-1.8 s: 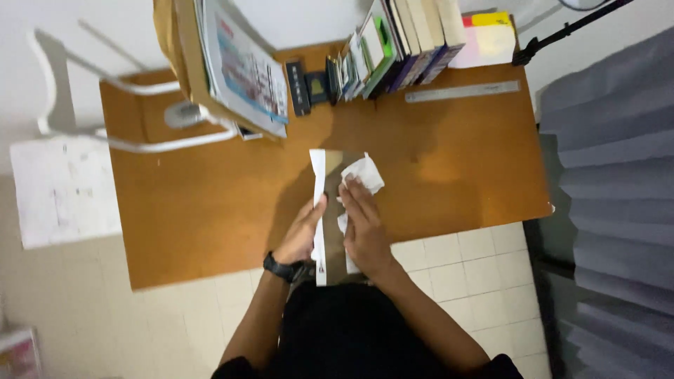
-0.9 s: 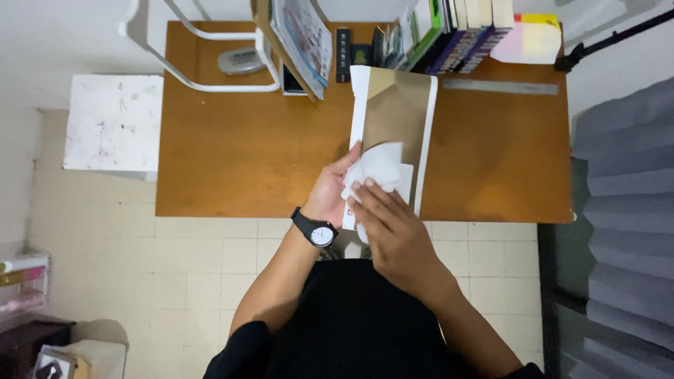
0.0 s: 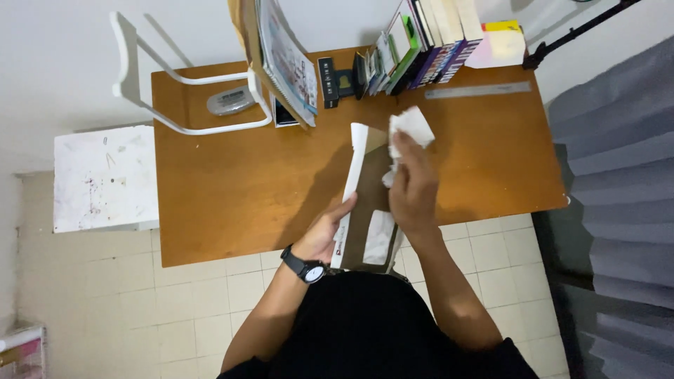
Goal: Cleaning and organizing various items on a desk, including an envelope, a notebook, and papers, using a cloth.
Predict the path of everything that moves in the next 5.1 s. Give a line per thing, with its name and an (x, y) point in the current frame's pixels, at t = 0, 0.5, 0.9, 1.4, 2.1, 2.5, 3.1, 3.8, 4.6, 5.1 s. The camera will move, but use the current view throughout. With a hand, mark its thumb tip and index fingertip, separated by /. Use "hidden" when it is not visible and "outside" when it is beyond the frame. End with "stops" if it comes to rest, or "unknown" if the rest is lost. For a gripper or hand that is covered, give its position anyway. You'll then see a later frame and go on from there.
brown and white envelope: (371, 198) (375, 226) (379, 227) (353, 181) (367, 207) (334, 198) (302, 190) (323, 198) (360, 129) (361, 127)
white cloth: (409, 135) (415, 155) (388, 162) (367, 198) (399, 190) (379, 210) (343, 192) (342, 180) stops
left hand: (364, 196)/(370, 199) (375, 216)/(372, 185) (381, 216)/(381, 186) (339, 166)/(325, 158) (363, 194)/(347, 173) (328, 191)/(309, 175) (300, 192)/(292, 182) (298, 180)/(296, 167) (339, 129)/(331, 128) (331, 124)/(328, 121)
right hand: (400, 165)/(390, 137) (425, 166)/(417, 148) (391, 189)/(377, 168) (371, 233)/(353, 218) (395, 191)/(389, 185) (368, 221)/(365, 212) (345, 176)/(349, 173) (327, 186)/(328, 178) (366, 120)/(368, 115) (367, 119)/(369, 113)

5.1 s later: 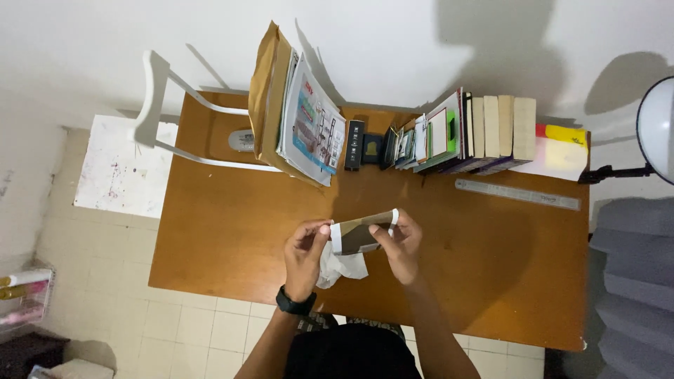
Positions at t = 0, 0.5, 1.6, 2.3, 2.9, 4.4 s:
brown and white envelope: (361, 236) (339, 229) (327, 131) stops
white cloth: (339, 267) (339, 267) (339, 267) (339, 267) (339, 267) (407, 222)
left hand: (328, 227)/(328, 219) (317, 218)/(315, 217) (314, 153)/(311, 155) (322, 155)/(314, 146) (335, 176)/(317, 156) (304, 328)/(311, 323)
right hand: (370, 227)/(375, 220) (352, 221)/(363, 209) (321, 167)/(327, 150) (321, 165)/(328, 149) (317, 171)/(326, 154) (391, 242)/(402, 219)

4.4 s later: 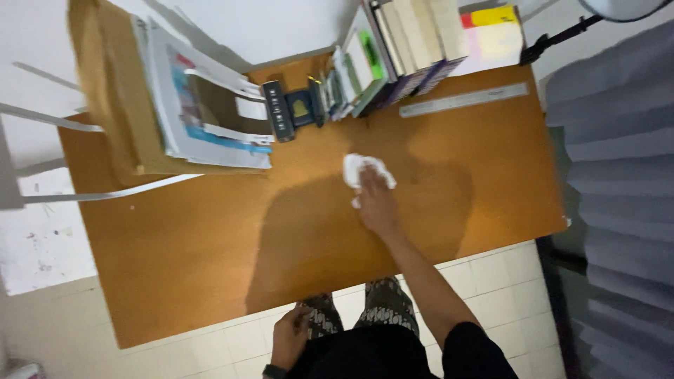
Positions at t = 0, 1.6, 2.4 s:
white cloth: (366, 173) (467, 200) (403, 190)
left hand: (307, 317)/(312, 309) (393, 324)/(389, 320) (369, 365)/(366, 361)
right hand: (360, 198)/(362, 171) (462, 224)/(458, 204) (382, 209)/(390, 184)

